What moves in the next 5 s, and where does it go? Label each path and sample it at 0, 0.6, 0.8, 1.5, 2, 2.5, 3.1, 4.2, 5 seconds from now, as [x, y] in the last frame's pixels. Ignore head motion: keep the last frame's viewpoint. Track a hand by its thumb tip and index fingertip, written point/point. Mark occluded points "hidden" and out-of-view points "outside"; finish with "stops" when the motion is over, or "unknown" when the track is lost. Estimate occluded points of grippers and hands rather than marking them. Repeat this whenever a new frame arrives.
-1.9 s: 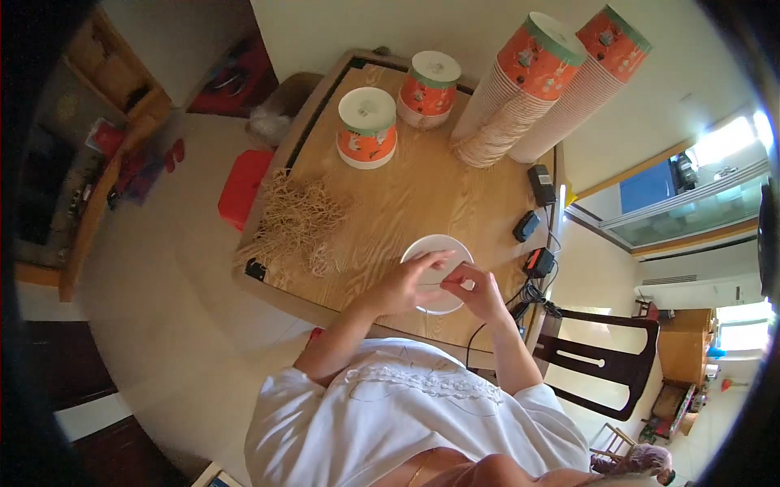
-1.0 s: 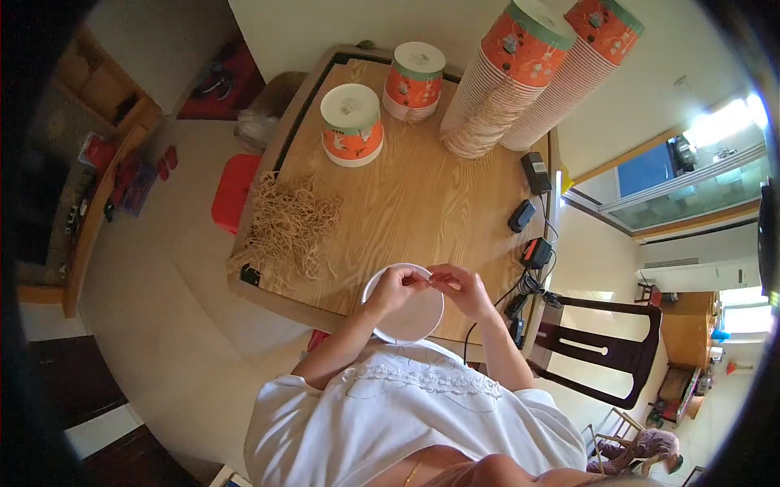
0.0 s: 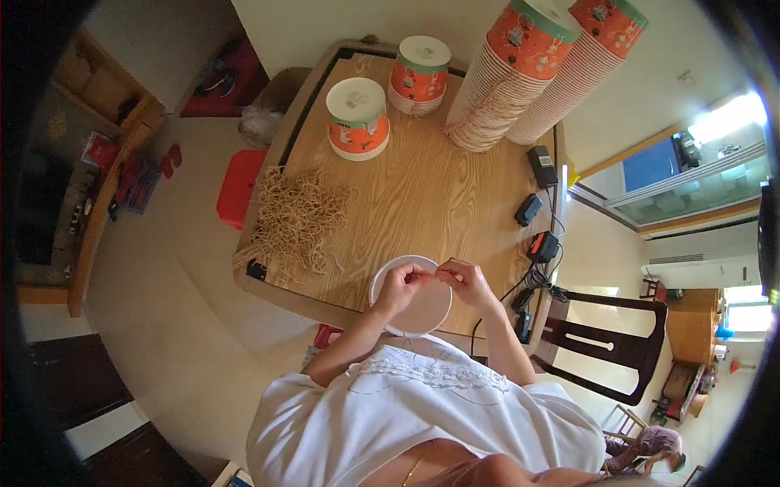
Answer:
orange paper bucket with green band: [411, 296] [395, 282] [391, 282] [393, 285] [391, 285] [392, 282] [442, 302] stops
piece of tan twine: [434, 275] [413, 263] [416, 261] [420, 261] [419, 256] [420, 252] [431, 258] stops
left hand: [430, 280]/[429, 279] [407, 266]/[406, 267] [410, 264]/[410, 265] [412, 261]/[413, 261] [413, 259]/[411, 259] [409, 254]/[412, 246] [427, 258]/[427, 260] [431, 259]/[427, 259] [413, 271]/[414, 264]
right hand: [439, 276]/[438, 272] [433, 272]/[429, 256] [431, 274]/[427, 255] [434, 276]/[428, 253] [427, 259]/[420, 250] [429, 253]/[429, 253] [430, 247]/[431, 246] [424, 243]/[433, 250] [430, 253]/[432, 253]

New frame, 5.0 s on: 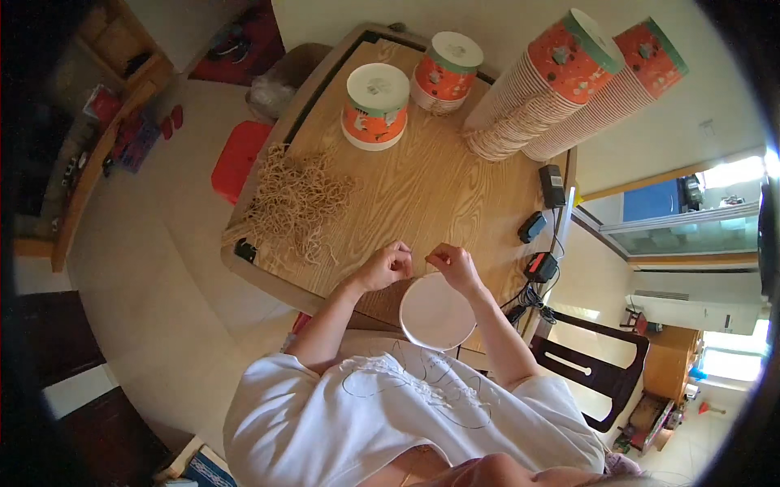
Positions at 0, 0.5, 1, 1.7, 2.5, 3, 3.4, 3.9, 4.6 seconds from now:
left hand: [411, 274]/[413, 268] [427, 274]/[427, 269] [425, 264]/[428, 268] [427, 260]/[427, 268] [419, 267]/[421, 265] [421, 266]/[422, 262] [417, 266]/[416, 264] stops

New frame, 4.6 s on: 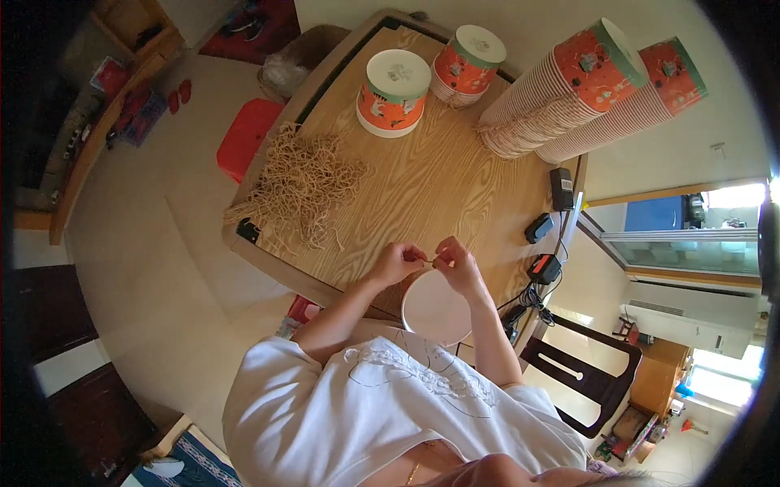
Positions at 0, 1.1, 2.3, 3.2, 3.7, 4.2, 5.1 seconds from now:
left hand: [422, 263]/[422, 259] [413, 268]/[411, 256] [433, 235]/[433, 237] [438, 247]/[436, 245] [435, 250]/[435, 248] [430, 257]/[432, 257] [422, 252]/[425, 225]
right hand: [433, 260]/[439, 251] [443, 267]/[447, 258] [443, 240]/[441, 244] [446, 249]/[441, 256] [440, 265]/[440, 271] [440, 259]/[437, 266] [457, 271]/[455, 261]

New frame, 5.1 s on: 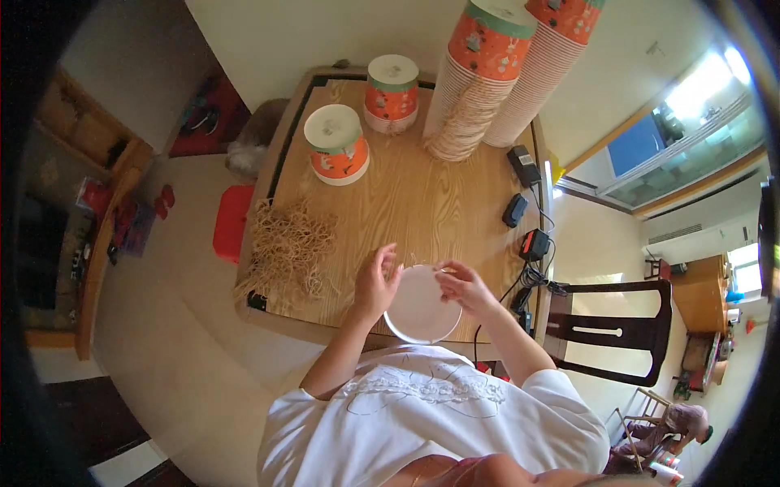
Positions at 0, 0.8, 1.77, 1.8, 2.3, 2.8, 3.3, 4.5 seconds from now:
orange paper bucket with green band: [422, 303] [423, 248] [379, 36] [381, 34] [394, 63] [391, 80] [389, 81] [382, 76]
piece of tan twine: [417, 263] [435, 232] hidden hidden hidden hidden hidden hidden
left hand: [403, 271]/[398, 247] [380, 263]/[380, 234] [381, 244]/[375, 228] [384, 243]/[378, 227] stops
right hand: [439, 277]/[436, 268] [467, 224]/[463, 215] [426, 35]/[420, 22] [423, 31]/[418, 19] [422, 62]/[416, 51] [416, 82]/[411, 72] [406, 86]/[403, 83] [400, 119]/[399, 109]

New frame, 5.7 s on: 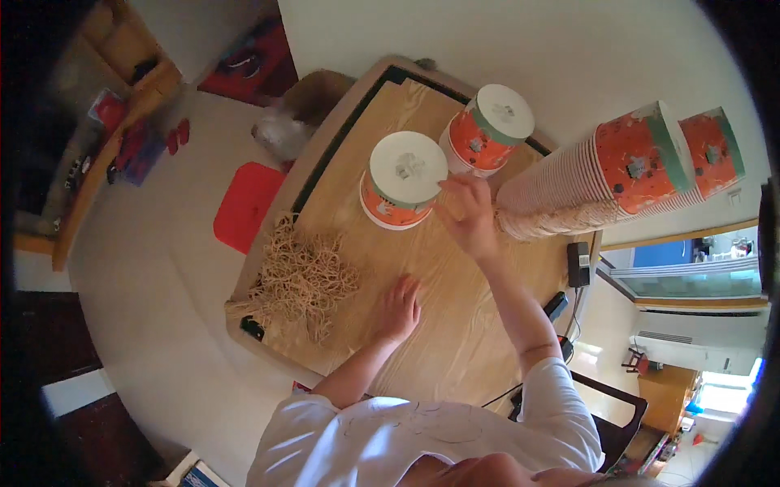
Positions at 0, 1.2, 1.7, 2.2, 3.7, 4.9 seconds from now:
orange paper bucket with green band: [491, 129] [491, 129] [491, 129] [491, 129] [491, 129] [493, 148]
orange paper bucket with green band: [402, 179] [404, 175] [492, 183] [439, 358] [439, 380] [439, 380]
short stack of orange paper buckets: [478, 149] [478, 149] [478, 149] [478, 149] [478, 149] [479, 167]
left hand: [416, 303]/[416, 283] [394, 226]/[397, 233] [407, 244]/[407, 245] [405, 352]/[410, 335] [397, 317]/[396, 296] [455, 210]/[460, 185]
right hand: [441, 199]/[449, 185] [415, 204]/[409, 196] [567, 223]/[569, 211] [473, 341]/[466, 336] [468, 170]/[471, 170] [497, 158]/[489, 144]

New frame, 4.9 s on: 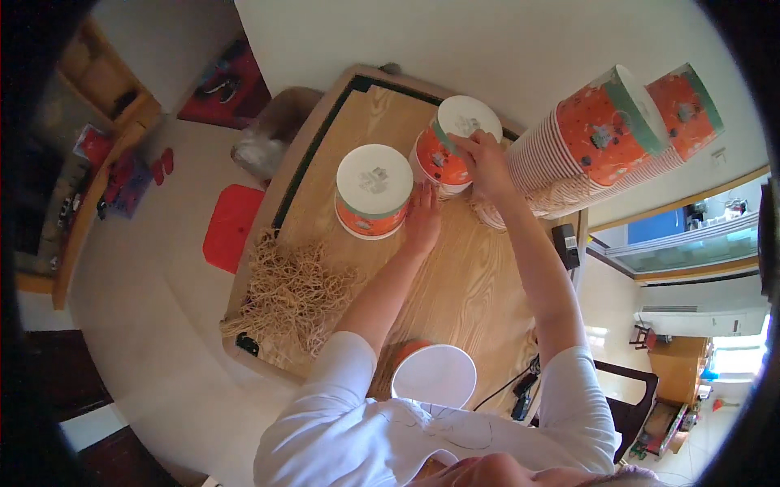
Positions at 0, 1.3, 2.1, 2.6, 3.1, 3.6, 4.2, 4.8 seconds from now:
left hand: [431, 209]/[433, 184] [440, 205]/[443, 190] [377, 342]/[383, 328] [386, 323]/[387, 308] [439, 224]/[443, 202] [414, 279]/[416, 274] outside [388, 411]/[390, 409]
right hand: [462, 152]/[452, 139] [469, 153]/[459, 140] [467, 277]/[465, 269] [466, 160]/[475, 143] [468, 152]/[468, 144] [418, 371]/[408, 364] outside outside

